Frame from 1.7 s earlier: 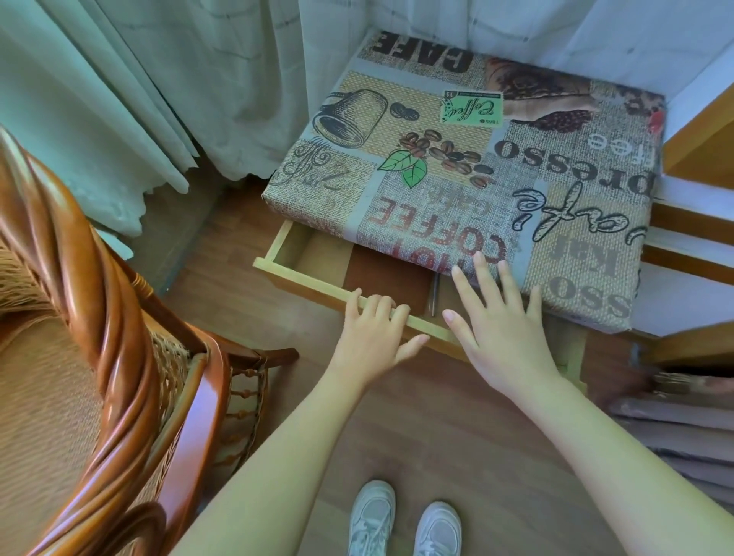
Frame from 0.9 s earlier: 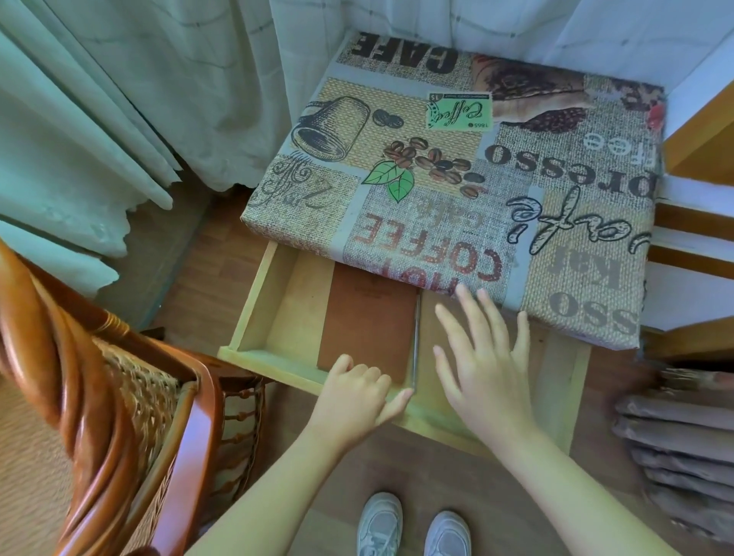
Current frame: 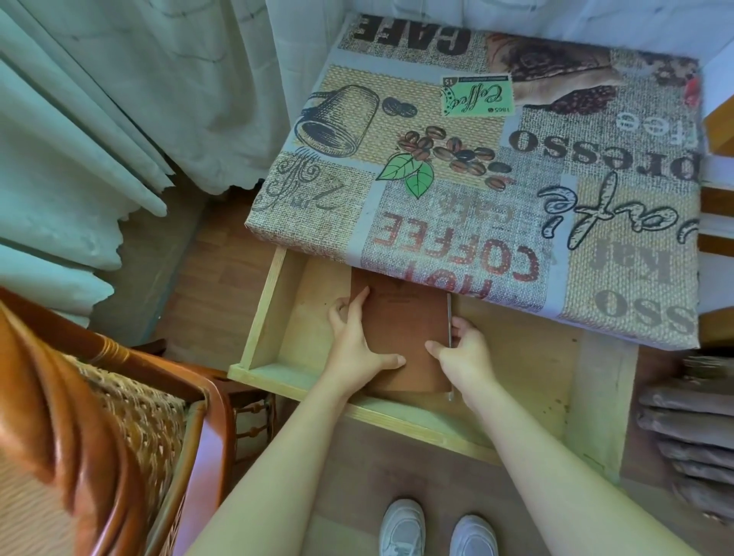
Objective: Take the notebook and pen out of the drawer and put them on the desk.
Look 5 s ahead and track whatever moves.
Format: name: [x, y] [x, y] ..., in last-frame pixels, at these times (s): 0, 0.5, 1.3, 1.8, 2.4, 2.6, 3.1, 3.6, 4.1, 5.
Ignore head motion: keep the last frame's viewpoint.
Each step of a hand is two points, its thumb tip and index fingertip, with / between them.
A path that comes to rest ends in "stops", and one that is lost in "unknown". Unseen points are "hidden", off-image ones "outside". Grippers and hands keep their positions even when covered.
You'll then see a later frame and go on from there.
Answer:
light wooden drawer: [436, 373] [436, 373] [436, 373] [436, 373] [436, 373] [436, 373] [436, 373] [422, 362] [420, 362] [446, 308]
brown notebook with deer emblem: [399, 330] [414, 357] [492, 309] [469, 186] stops
slim white pen: [451, 344] [488, 335] [583, 311] [545, 187] [539, 187] [538, 188] [533, 206] stops
left hand: [406, 362]/[368, 288] [416, 383]/[374, 299] [488, 356]/[420, 221] [473, 228]/[444, 155] [470, 227]/[444, 156] [461, 234]/[436, 173] [448, 311]/[413, 251] [437, 443]/[417, 356] [438, 434]/[424, 356] [449, 265]/[459, 236]
right hand: [428, 340]/[445, 316] [448, 354]/[456, 321] [522, 329]/[585, 258] [505, 211]/[530, 180] [490, 200]/[526, 166] [495, 211]/[527, 178] [479, 282]/[498, 227] [441, 332]/[466, 273] [454, 325]/[473, 268] [479, 309]/[484, 263]

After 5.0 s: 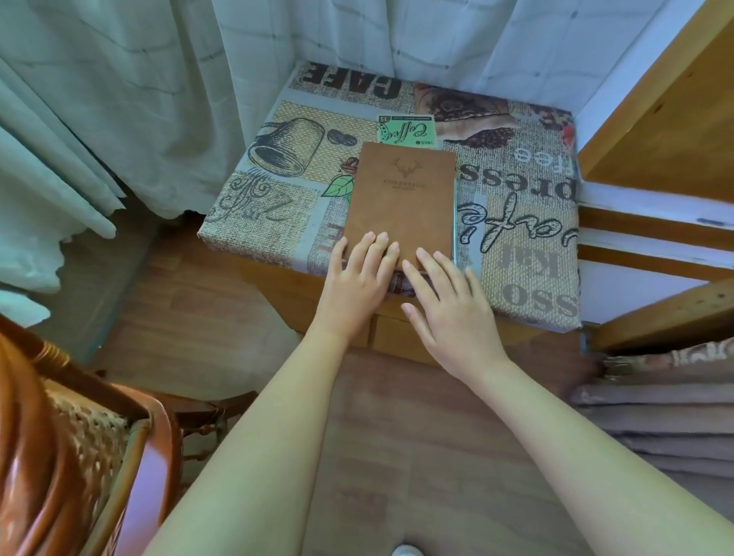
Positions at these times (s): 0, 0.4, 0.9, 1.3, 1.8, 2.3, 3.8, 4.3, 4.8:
slim white pen: [455, 227] [455, 227] [455, 227] [455, 227] [459, 231] [482, 238] hidden hidden hidden
left hand: [387, 269]/[392, 243] [385, 270]/[390, 244] [410, 221]/[367, 170] [424, 224]/[386, 171] [418, 228]/[401, 174] [409, 224]/[400, 174] unknown
right hand: [409, 303]/[413, 265] [414, 289]/[421, 258] [446, 217]/[457, 195] [430, 218]/[446, 199] [448, 211]/[449, 192] [471, 213]/[479, 194] unknown

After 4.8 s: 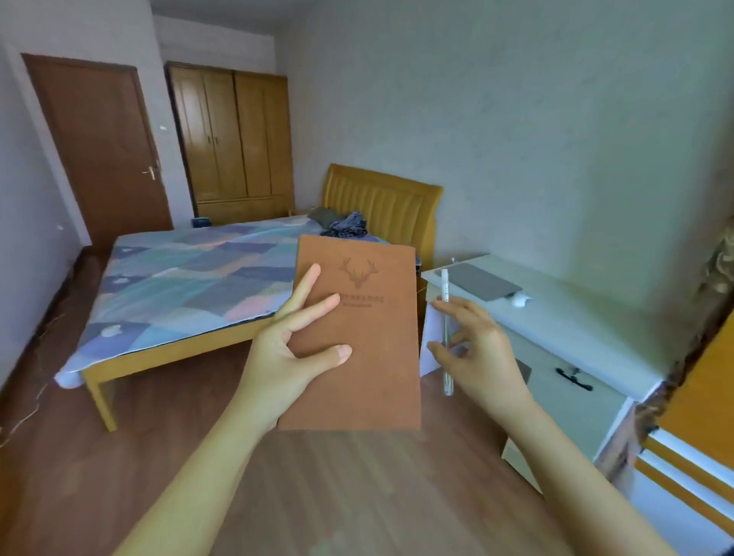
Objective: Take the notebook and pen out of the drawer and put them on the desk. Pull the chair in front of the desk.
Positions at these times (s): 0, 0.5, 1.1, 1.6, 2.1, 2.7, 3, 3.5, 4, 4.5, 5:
brown notebook with deer emblem: [353, 332] [399, 249] [480, 246] [530, 264] [551, 305] [548, 316] stops
slim white pen: [446, 332] [469, 262] [518, 254] [560, 276] [577, 319] [574, 331] stops
left hand: [356, 342]/[345, 284] [395, 260]/[395, 231] [476, 252]/[479, 234] [527, 265]/[533, 254] [548, 303]/[555, 297] [541, 316]/[549, 305] [542, 315]/[550, 308] [561, 288]/[569, 282] [561, 286]/[573, 280] [582, 317]/[600, 313] [686, 401]/[729, 393]
right hand: [430, 345]/[427, 305] [459, 270]/[464, 244] [511, 260]/[516, 244] [554, 280]/[560, 270] [577, 321]/[578, 315] [574, 332]/[573, 328] [572, 329]/[575, 328] [586, 294]/[593, 292] [575, 284]/[588, 283] [587, 315]/[607, 314] [679, 424]/[721, 427]

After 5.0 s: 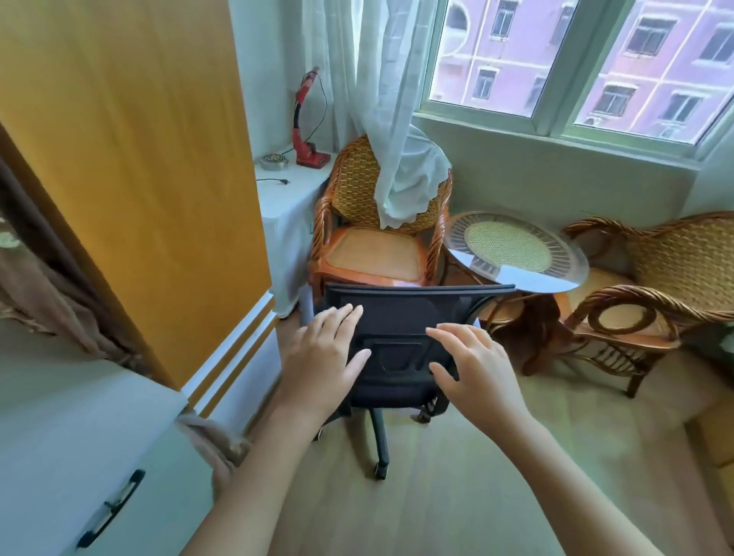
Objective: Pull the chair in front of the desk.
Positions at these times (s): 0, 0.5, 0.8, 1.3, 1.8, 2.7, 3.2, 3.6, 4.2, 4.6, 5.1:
black office chair: [396, 350] [391, 342] [388, 347] [380, 377] [393, 430] outside outside outside outside outside outside
left hand: [364, 353]/[354, 311] [391, 290]/[383, 286] [392, 294]/[380, 297] [389, 340]/[372, 345] [454, 447]/[439, 429] outside outside unknown
right hand: [435, 366]/[433, 331] [431, 296]/[433, 285] [435, 294]/[433, 297] [433, 346]/[435, 344] [500, 412]/[496, 411] outside outside outside unknown

